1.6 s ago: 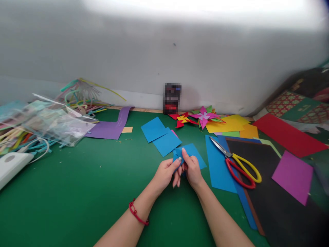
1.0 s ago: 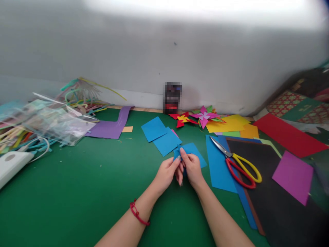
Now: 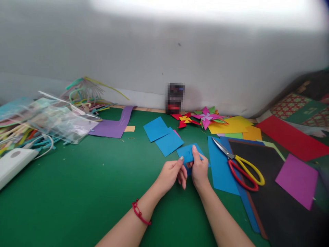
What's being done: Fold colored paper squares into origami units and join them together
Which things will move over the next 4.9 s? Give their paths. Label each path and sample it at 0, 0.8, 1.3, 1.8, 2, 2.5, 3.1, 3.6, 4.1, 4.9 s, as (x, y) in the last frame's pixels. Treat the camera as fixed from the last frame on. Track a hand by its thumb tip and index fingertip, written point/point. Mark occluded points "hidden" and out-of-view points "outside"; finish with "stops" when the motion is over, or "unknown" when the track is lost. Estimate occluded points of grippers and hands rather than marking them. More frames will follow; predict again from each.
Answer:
folded blue origami unit: (189, 155) (195, 153) (194, 153) (193, 149) (194, 148) (186, 146) (178, 149) (180, 149) (182, 151) (188, 153)
folded pink origami unit: (176, 132) (176, 132) (176, 132) (178, 137) (177, 142) (175, 147) (170, 146) (174, 148) (177, 148) (179, 151)
blue paper square: (170, 142) (168, 142) (139, 143) stops
left hand: (184, 158)/(187, 177) (178, 160)/(176, 151) (172, 154)/(170, 142) (174, 141)/(172, 131) (173, 145)/(175, 139) (171, 148)/(175, 145) (175, 149)/(173, 148) (180, 155)/(176, 158) (178, 155)/(179, 152) (176, 151)/(182, 155)
right hand: (194, 148)/(194, 163) (204, 147)/(200, 160) (203, 147)/(199, 160) (204, 144)/(193, 140) (193, 146)/(194, 139) (185, 149)/(186, 144) (183, 153)/(184, 142) (190, 147)/(189, 146) (189, 149)/(187, 146) (195, 148)/(190, 139)

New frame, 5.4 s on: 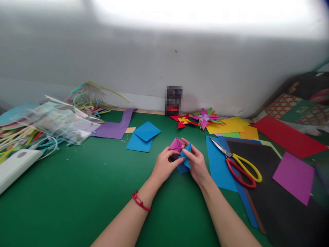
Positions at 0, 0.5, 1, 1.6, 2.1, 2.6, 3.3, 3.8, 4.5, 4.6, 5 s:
folded blue origami unit: (186, 152) (184, 152) (183, 150) (193, 145) (193, 144) (194, 144) (190, 144) (190, 144) (191, 144) (191, 144) (186, 148)
folded pink origami unit: (176, 145) (174, 145) (175, 144) (173, 147) (177, 151) (177, 151) (174, 150) (176, 152) (174, 151) stops
left hand: (184, 158)/(182, 155) (180, 154)/(180, 154) (178, 153)/(177, 153) (175, 151)/(168, 149) (174, 151)/(175, 144) (175, 151)/(175, 143) (172, 149)/(172, 142) (173, 148)/(171, 147) (171, 147)/(170, 145) stops
right hand: (187, 149)/(184, 140) (186, 148)/(183, 140) (184, 149)/(185, 150) (200, 142)/(198, 143) (194, 144)/(196, 142) (195, 144)/(194, 141) (191, 145)/(191, 141) (192, 145)/(191, 140) (193, 145)/(192, 140) (192, 145)/(192, 140) (185, 148)/(184, 142)

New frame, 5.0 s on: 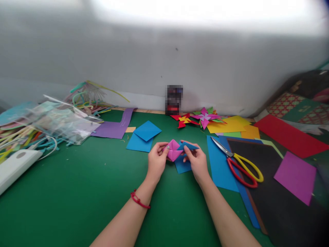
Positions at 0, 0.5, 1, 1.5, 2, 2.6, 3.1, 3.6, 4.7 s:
folded blue origami unit: (187, 148) (186, 147) (185, 148) (185, 143) (192, 144) (186, 149) (174, 154) (169, 159) (176, 158)
folded pink origami unit: (173, 150) (172, 151) (172, 150) (173, 147) (181, 148) (173, 148) (164, 145) (167, 145) (171, 144)
left hand: (170, 147)/(169, 145) (168, 147)/(167, 145) (167, 147)/(167, 145) (167, 146)/(167, 142) (176, 154)/(180, 155) (174, 149)/(172, 143) (166, 146)/(163, 137) (167, 145)/(167, 142) (174, 148)/(173, 145)
right hand: (186, 148)/(184, 142) (185, 148)/(183, 143) (185, 148)/(182, 144) (187, 147)/(189, 138) (197, 143)/(189, 139) (190, 146)/(190, 137) (179, 155)/(177, 150) (172, 163)/(171, 156) (179, 153)/(180, 154)

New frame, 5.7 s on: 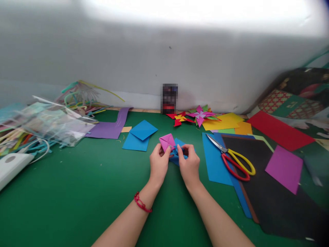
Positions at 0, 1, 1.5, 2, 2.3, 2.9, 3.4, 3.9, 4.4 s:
left hand: (171, 146)/(170, 145) (169, 144)/(171, 143) (170, 146)/(173, 145) (167, 144)/(169, 144) (166, 143)/(168, 143) (167, 143)/(165, 146) (168, 145)/(166, 149) (168, 145)/(165, 150) (168, 147)/(168, 156)
right hand: (180, 148)/(181, 149) (179, 149)/(177, 149) (176, 151)/(174, 150) (173, 150)/(175, 152) (173, 149)/(174, 150) (173, 150)/(176, 154) (172, 151)/(176, 156) (174, 150)/(177, 155) (175, 149)/(178, 154)

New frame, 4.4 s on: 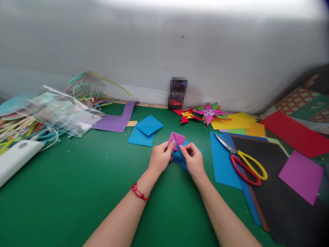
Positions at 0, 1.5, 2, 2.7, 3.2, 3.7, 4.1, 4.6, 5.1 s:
folded blue origami unit: (178, 154) (178, 134) (175, 138) stops
folded pink origami unit: (176, 141) (181, 148) (181, 151) stops
left hand: (174, 144)/(173, 153) (170, 138)/(174, 140) (177, 142)/(182, 139) (176, 143)/(177, 143) (175, 141)/(182, 141) (176, 142)/(180, 146) (178, 144)/(180, 137) (181, 147)/(181, 145) (180, 147)/(181, 146)
right hand: (181, 146)/(184, 152) (185, 144)/(184, 143) (184, 146)/(182, 145) (182, 146)/(182, 143) (183, 145)/(183, 147) stops

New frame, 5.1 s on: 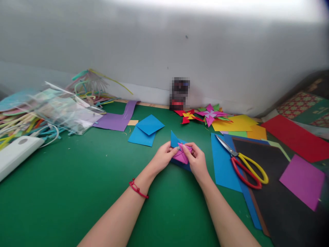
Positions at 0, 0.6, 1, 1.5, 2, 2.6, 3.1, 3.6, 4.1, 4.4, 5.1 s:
folded pink origami unit: (182, 154) (181, 151) (182, 148) (181, 147) (182, 147) (180, 148) (183, 144) (183, 148) (182, 153) stops
left hand: (181, 148)/(182, 147) (179, 146)/(180, 141) (167, 136)/(179, 138) (168, 138)/(180, 138) (169, 137)/(176, 134) (172, 139)/(173, 148) (177, 142)/(180, 137) (179, 144)/(180, 140) (179, 146)/(181, 146) (179, 146)/(181, 145) (178, 145)/(179, 147)
right hand: (184, 147)/(182, 148) (182, 148)/(180, 145) (182, 150)/(178, 144) (182, 150)/(179, 145) (181, 149)/(185, 141) (182, 148)/(183, 147) (186, 149)/(181, 143) (193, 144)/(192, 136) (185, 146)/(183, 143) stops

